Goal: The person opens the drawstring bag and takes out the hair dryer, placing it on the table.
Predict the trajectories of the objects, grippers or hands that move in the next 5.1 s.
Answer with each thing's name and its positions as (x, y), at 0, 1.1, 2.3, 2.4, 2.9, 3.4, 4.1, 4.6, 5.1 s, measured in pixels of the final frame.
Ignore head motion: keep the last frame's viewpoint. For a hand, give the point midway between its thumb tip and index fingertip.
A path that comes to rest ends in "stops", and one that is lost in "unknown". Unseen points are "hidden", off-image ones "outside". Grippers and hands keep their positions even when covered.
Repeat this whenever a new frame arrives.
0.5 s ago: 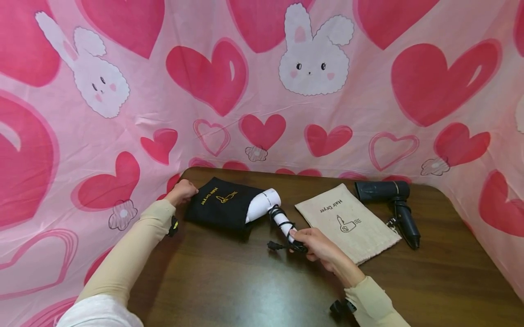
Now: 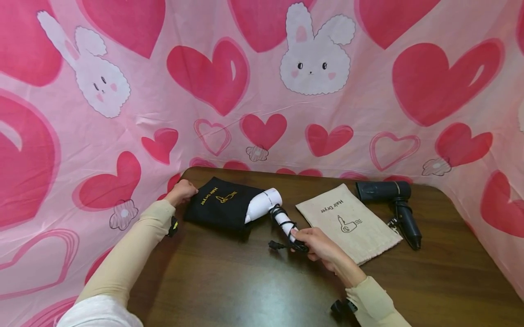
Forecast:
white hair dryer with black cord: (272, 205) (273, 203) (279, 203) (279, 203) (280, 202) (282, 201) (284, 200) (287, 197) (286, 195)
left hand: (193, 194) (194, 193) (196, 190) (196, 190) (195, 189) (196, 188) (221, 199) (225, 204) (226, 207)
right hand: (291, 238) (292, 236) (299, 236) (299, 236) (300, 236) (302, 236) (304, 234) (306, 231) (305, 228)

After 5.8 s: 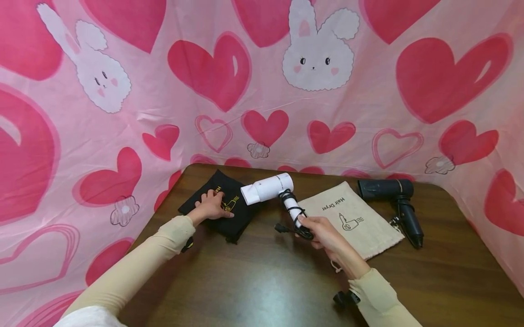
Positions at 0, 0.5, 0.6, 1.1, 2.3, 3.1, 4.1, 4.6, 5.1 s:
left hand: (227, 206) (224, 208) (224, 208) (222, 209) (218, 212) stops
right hand: (298, 222) (292, 222) (291, 221) (290, 219) (286, 218) (287, 220) (289, 227) (292, 229) (291, 230)

